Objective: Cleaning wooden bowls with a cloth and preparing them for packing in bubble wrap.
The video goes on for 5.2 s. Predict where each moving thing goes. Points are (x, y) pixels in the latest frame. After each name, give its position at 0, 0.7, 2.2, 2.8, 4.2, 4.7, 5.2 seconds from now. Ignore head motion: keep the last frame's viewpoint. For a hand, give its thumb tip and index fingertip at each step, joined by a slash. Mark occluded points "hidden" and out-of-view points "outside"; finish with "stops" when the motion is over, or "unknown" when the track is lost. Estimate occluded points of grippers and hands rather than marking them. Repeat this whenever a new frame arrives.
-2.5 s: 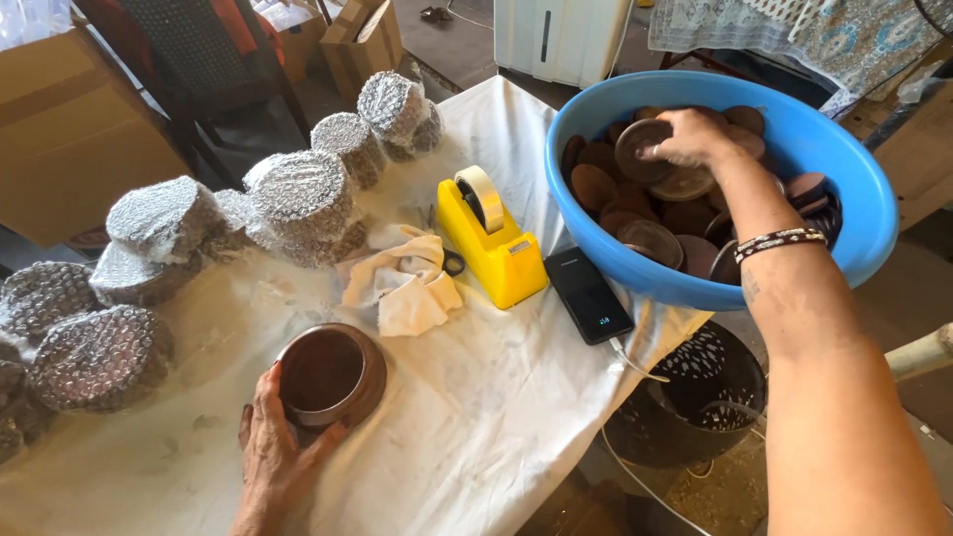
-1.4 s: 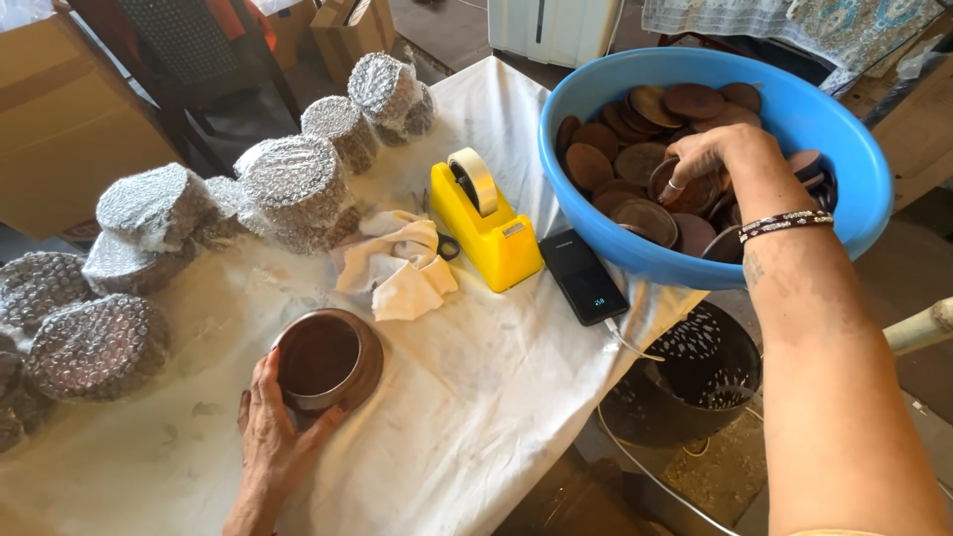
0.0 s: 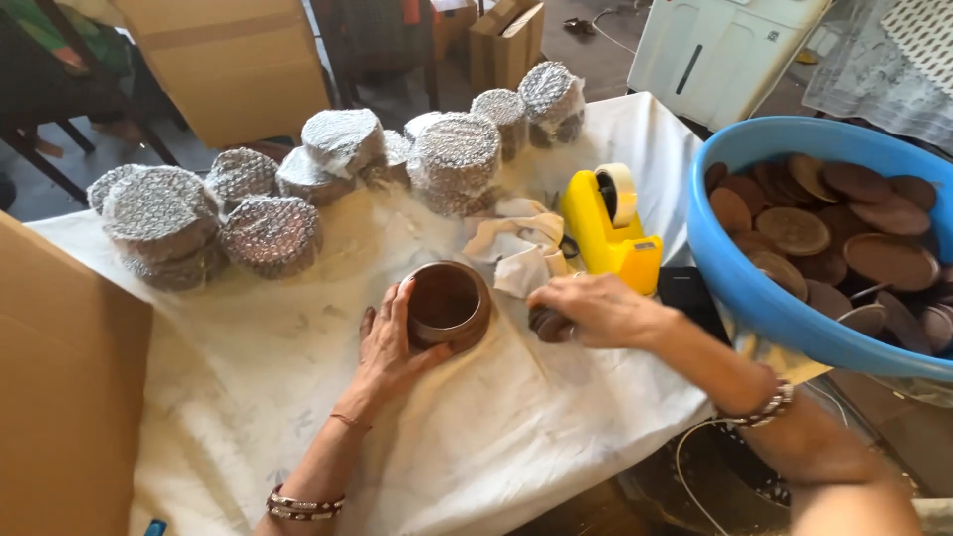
carved wooden lid: (552, 320) (444, 287) stops
left hand: (448, 352)/(407, 279) (453, 350)/(399, 272) (438, 339)/(400, 278) stops
right hand: (558, 333)/(536, 302) (447, 297)/(430, 253) (780, 217)/(798, 195) (797, 210)/(810, 187) (796, 215)/(812, 208) (811, 214)/(805, 181) (781, 221)/(787, 198)

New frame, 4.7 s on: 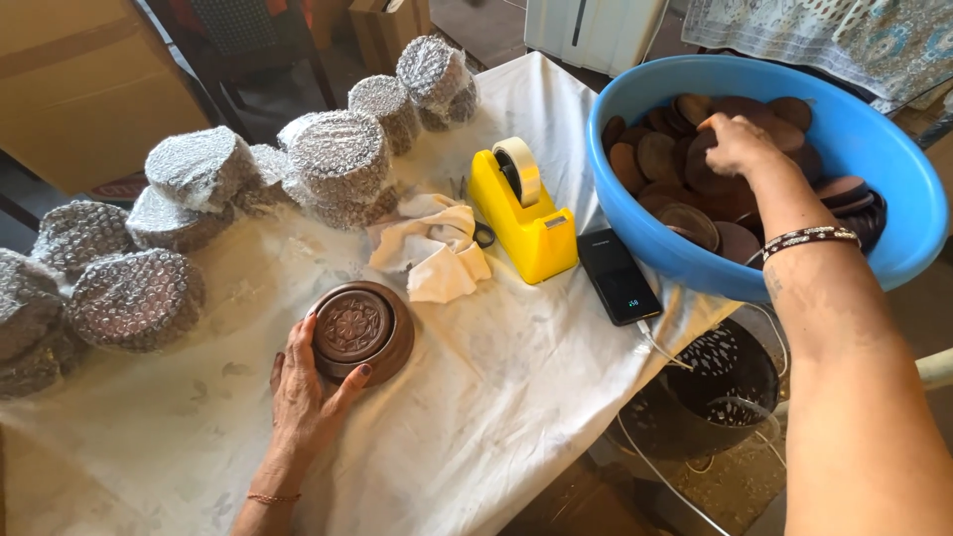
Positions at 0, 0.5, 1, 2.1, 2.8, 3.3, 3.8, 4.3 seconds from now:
brown wooden bowl: (365, 338) (365, 339) (367, 338) (379, 322) (377, 321) (363, 323) (375, 306) (364, 281)
carved wooden lid: (353, 325) (353, 325) (353, 325) (353, 325) (353, 325) (332, 323) (316, 336) (316, 336)
plain wooden lid: (709, 164) (696, 166) (682, 156) (446, 227) hidden hidden hidden hidden
left hand: (365, 371)/(309, 315) (365, 371)/(309, 315) (367, 368)/(310, 314) (378, 352)/(323, 300) (378, 352)/(321, 298) (383, 354)/(314, 296) (381, 342)/(302, 288) (392, 471)/(351, 390)
right hand: (713, 158)/(702, 126) (686, 171)/(688, 146) (676, 173)/(691, 133) (471, 240)/(453, 217) (556, 202)/(567, 170) (360, 328)/(338, 303) (401, 228)/(382, 240) (391, 201)/(385, 225)

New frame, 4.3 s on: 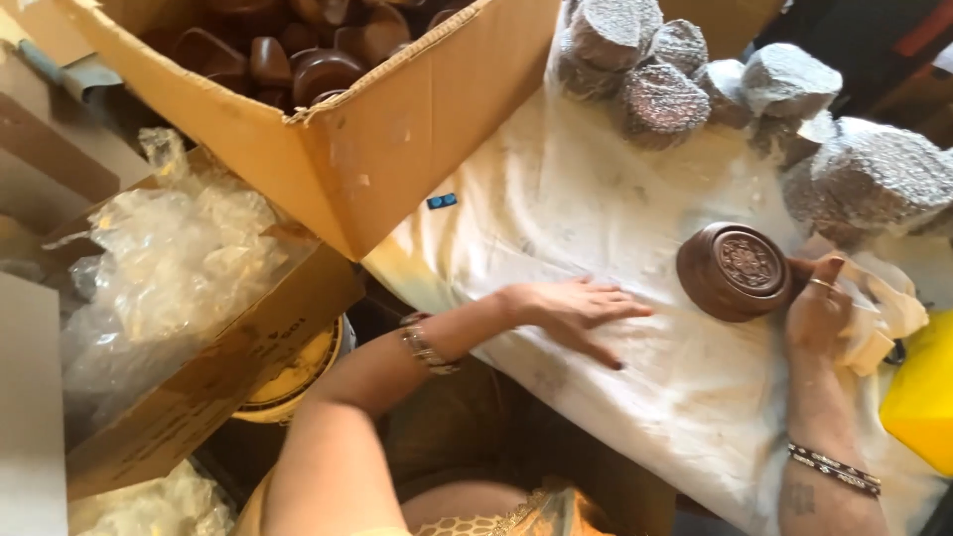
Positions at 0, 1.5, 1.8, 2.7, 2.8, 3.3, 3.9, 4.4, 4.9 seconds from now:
bubble wrap sheet: hidden hidden hidden hidden hidden hidden (228, 254) (321, 189) (730, 178)
crumpled bubble wrap scrap: (179, 208) (175, 199) (102, 144) (119, 255) (119, 255) (119, 255) (119, 255) (119, 255) hidden
left hand: (616, 372)/(647, 308) (185, 199)/(161, 198) (74, 158)/(92, 178) (238, 231)/(224, 229) (256, 245)/(260, 232) (273, 258)/(276, 245) (238, 267)/(238, 251) (298, 221)/(309, 179) (707, 215)/(717, 200)
right hand: (837, 258)/(788, 264) (805, 251)/(791, 253) (804, 253)/(790, 255) (804, 253)/(790, 254) (805, 255)/(789, 255) (808, 261)/(794, 260) (808, 265)/(795, 264) (808, 267)/(795, 267) (711, 294)/(757, 253)

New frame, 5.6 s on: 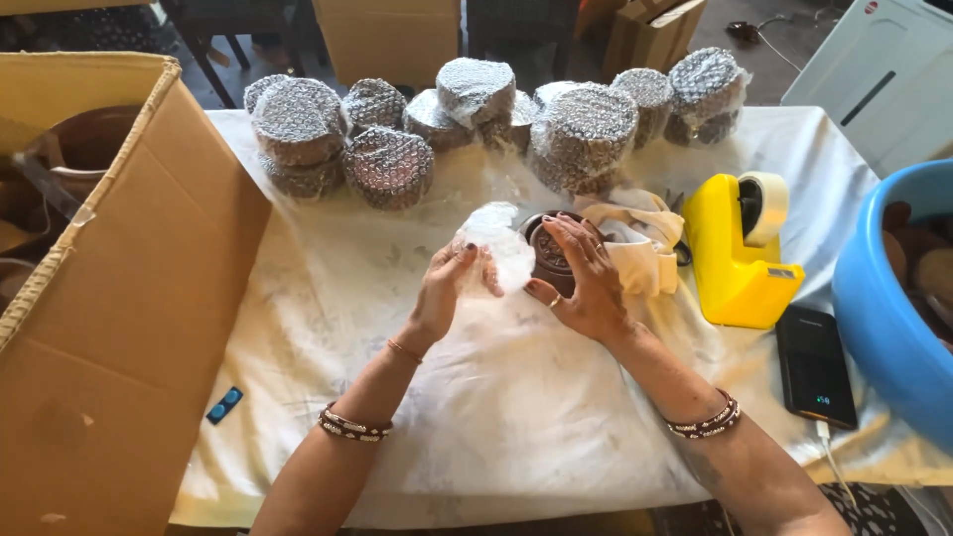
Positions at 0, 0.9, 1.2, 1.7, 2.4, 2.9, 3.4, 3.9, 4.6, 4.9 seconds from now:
bubble wrap sheet: (494, 249) (511, 253) (516, 239) (509, 246) (507, 248) (516, 232) (424, 224) (440, 224) (438, 224) (431, 222)
cream cleaning cloth: (637, 238) (637, 238) (637, 238) (637, 238) (637, 238) (637, 238) (637, 238) (624, 239) (629, 274) (549, 310)
left hand: (469, 246)/(484, 253) (511, 280)/(521, 271) (477, 252)/(483, 251) (461, 250)/(472, 233) (538, 331)/(540, 277) (540, 302)/(543, 265) (485, 250)/(479, 248) (501, 269)/(504, 261) (500, 266)/(490, 263) (473, 247)/(462, 243)
right hand: (527, 283)/(548, 222) (569, 261)/(576, 251) (589, 243)/(582, 249) (578, 256)/(561, 229) (575, 267)/(572, 254) (598, 253)/(595, 245) (626, 213)/(631, 201) (642, 223)/(634, 206) (632, 254)/(622, 241) (573, 296)/(560, 286)

